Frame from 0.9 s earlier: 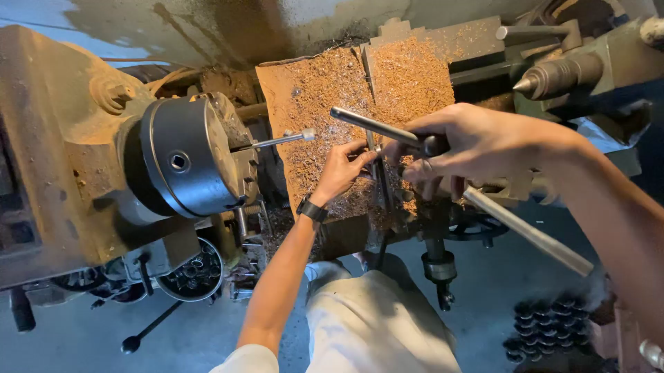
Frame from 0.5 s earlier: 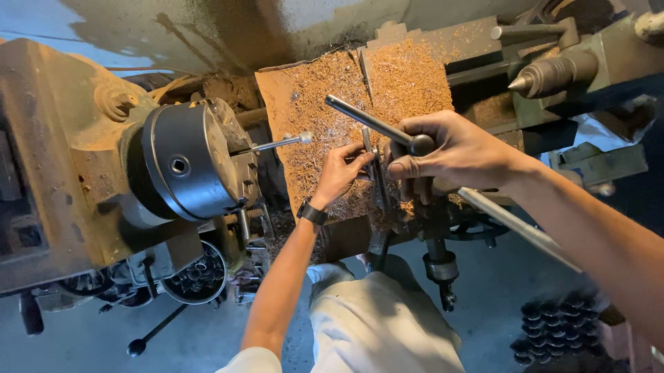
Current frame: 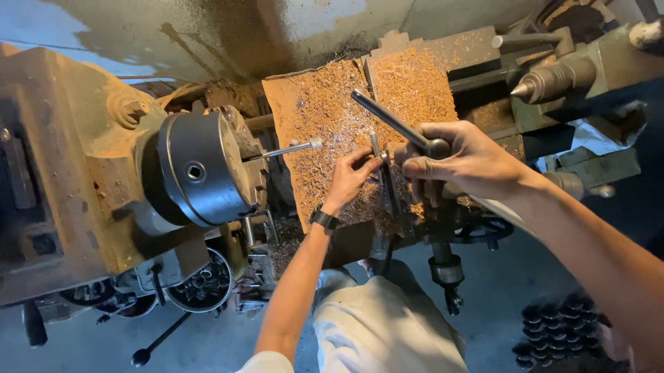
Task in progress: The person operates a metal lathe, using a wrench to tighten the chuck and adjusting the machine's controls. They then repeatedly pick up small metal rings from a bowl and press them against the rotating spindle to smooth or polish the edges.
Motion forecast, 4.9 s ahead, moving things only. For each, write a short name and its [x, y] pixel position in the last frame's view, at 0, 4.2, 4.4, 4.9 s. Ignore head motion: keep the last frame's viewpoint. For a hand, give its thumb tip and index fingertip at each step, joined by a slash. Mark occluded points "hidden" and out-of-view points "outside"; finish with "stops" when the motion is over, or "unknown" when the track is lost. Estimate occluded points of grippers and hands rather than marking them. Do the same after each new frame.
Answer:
T-handle steel wrench: [434, 148] [361, 165] [351, 137] [345, 208]
slim steel cutting tool bit: [376, 148] [342, 152] stops
left hand: [379, 162]/[378, 150] [323, 180]/[327, 171] [331, 157]/[344, 153] [337, 148]/[355, 144]
right hand: [411, 166]/[403, 162] [472, 263]/[511, 190] [338, 155]/[355, 135] [342, 194]/[350, 190]

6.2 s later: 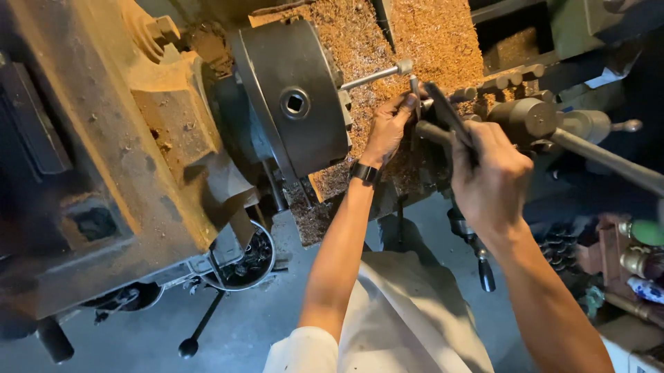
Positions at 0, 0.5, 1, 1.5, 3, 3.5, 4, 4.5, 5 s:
T-handle steel wrench: [460, 137] [524, 148] [540, 87] [541, 60] [541, 60] [541, 60] [541, 60] [549, 40] [523, 30]
slim steel cutting tool bit: [416, 98] [417, 103] [417, 115] hidden [429, 71] [429, 71] [421, 82] [413, 92] [412, 92]
left hand: [415, 96]/[426, 89] [415, 95]/[429, 92] [411, 97]/[420, 93] [416, 177]/[406, 163] unknown
right hand: [459, 134]/[466, 128] [521, 133]/[529, 133] [529, 103]/[527, 65] outside unknown

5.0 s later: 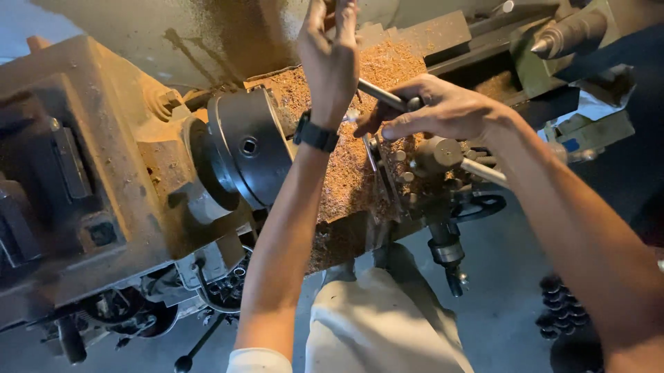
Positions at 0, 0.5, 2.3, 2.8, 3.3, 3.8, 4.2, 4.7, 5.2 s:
T-handle steel wrench: [407, 105] [414, 105] [410, 129] [410, 129] [410, 129] [404, 108] [410, 108] [394, 104] [381, 190]
left hand: [347, 7]/outside outside unknown
right hand: [391, 139]/[385, 125] [394, 122]/[395, 108] unknown

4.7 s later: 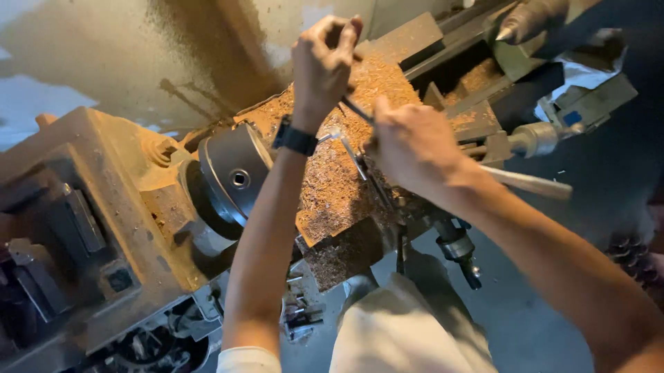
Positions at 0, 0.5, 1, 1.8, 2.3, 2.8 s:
T-handle steel wrench: [371, 121] [370, 205] [332, 332] hidden hidden hidden
left hand: [348, 18]/[354, 29] [412, 254]/[354, 161] [343, 331]/[338, 334] [294, 228]/[285, 228] [350, 282]/[345, 280] [251, 310]/[236, 329]
right hand: [374, 137]/[388, 117] [387, 235]/[382, 194] [413, 344]/[393, 323] [459, 298]/[451, 281] [518, 221]/[524, 220] [452, 218]/[449, 216]

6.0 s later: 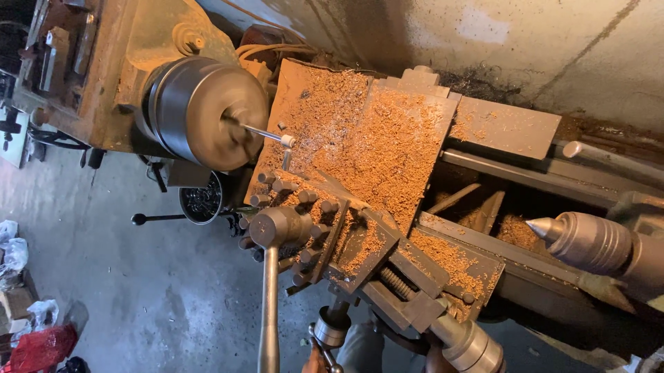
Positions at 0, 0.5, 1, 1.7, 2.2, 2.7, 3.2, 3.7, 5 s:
right hand: [535, 227]/[560, 253] [532, 230]/[535, 242] [530, 223]/[546, 246] [437, 329]/[445, 325] [413, 354]/[424, 348] [421, 353]/[427, 353] [409, 352]/[419, 349] [416, 355]/[426, 340] [416, 356]/[418, 355]

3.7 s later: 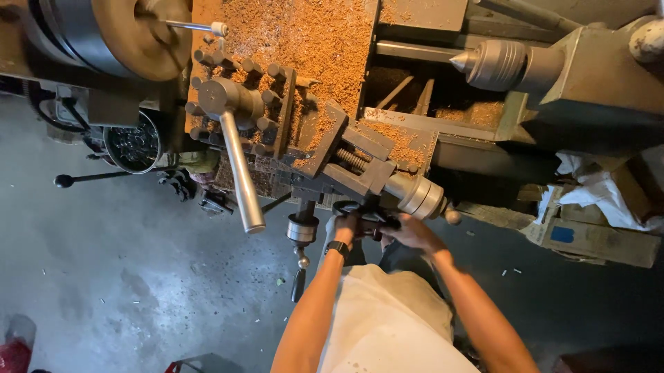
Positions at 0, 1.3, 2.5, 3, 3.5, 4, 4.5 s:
left hand: [358, 210]/[360, 220] [353, 210]/[357, 217] [350, 210]/[348, 213] [346, 209]/[347, 206] [350, 219]/[342, 214] [314, 252]/[289, 242] [303, 258]/[288, 247]
right hand: [382, 230]/[388, 220] [383, 231]/[384, 234] [373, 231]/[381, 236] [381, 231]/[385, 234] [373, 231]/[382, 235] [345, 226]/[363, 223] [383, 217]/[382, 221]

